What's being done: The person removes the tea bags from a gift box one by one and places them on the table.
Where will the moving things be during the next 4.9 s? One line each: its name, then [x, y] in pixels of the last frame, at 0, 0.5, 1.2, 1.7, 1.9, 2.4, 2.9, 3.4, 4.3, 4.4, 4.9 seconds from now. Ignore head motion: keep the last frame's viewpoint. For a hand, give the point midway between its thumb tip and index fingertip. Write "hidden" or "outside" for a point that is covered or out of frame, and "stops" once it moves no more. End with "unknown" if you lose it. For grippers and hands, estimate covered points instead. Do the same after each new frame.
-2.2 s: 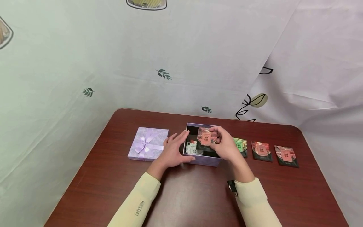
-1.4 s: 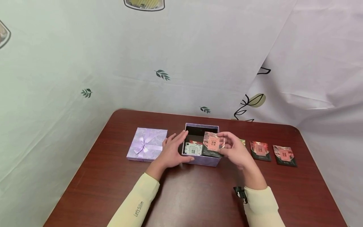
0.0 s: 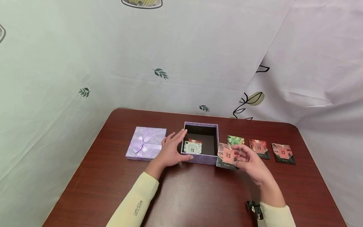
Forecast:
pink and black tea bag: [227, 156] [230, 163] [231, 169] [229, 172] [229, 172] [228, 171] stops
right hand: [232, 156] [235, 162] [236, 168] [236, 170] [236, 171] [235, 172] [235, 172] [234, 164] [218, 146] [216, 146] [208, 144]

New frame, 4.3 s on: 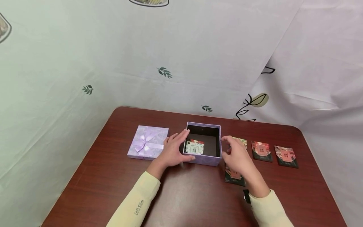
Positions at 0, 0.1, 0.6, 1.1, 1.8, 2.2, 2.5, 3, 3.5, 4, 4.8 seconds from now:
right hand: [221, 147] [219, 147] [211, 145] [203, 145] [198, 147] [196, 148] [196, 149] [196, 149] [195, 148] [194, 148] [196, 144]

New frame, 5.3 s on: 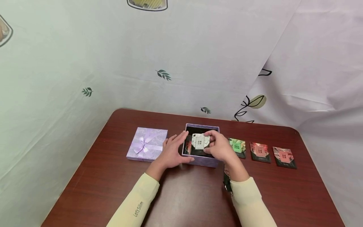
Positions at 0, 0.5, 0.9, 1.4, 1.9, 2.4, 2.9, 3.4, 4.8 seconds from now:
white and black tea bag: [200, 143] [209, 144] [216, 146] [224, 150] [231, 153] [241, 159] [247, 165] [252, 169] [259, 176]
right hand: [202, 144] [212, 145] [220, 147] [228, 152] [236, 155] [246, 161] [253, 166] [259, 170] [266, 178]

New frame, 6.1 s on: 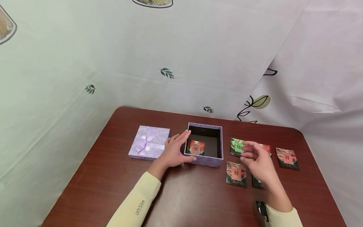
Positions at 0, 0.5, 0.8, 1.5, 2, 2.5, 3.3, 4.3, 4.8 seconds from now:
right hand: [241, 152] [226, 149] [217, 148] [204, 147] [201, 146] [201, 145] [199, 144] [197, 146] [195, 147]

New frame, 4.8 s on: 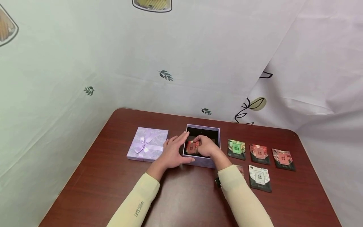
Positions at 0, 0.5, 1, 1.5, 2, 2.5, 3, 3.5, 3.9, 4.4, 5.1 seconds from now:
red and black tea bag: [193, 148] [195, 145] [199, 142] [205, 142] [212, 146] [222, 149] [231, 153] [241, 158] [251, 165] [261, 168] [275, 175]
right hand: [193, 148] [195, 144] [200, 142] [207, 142] [215, 146] [226, 149] [235, 153] [247, 158] [256, 164] [266, 168] [280, 173]

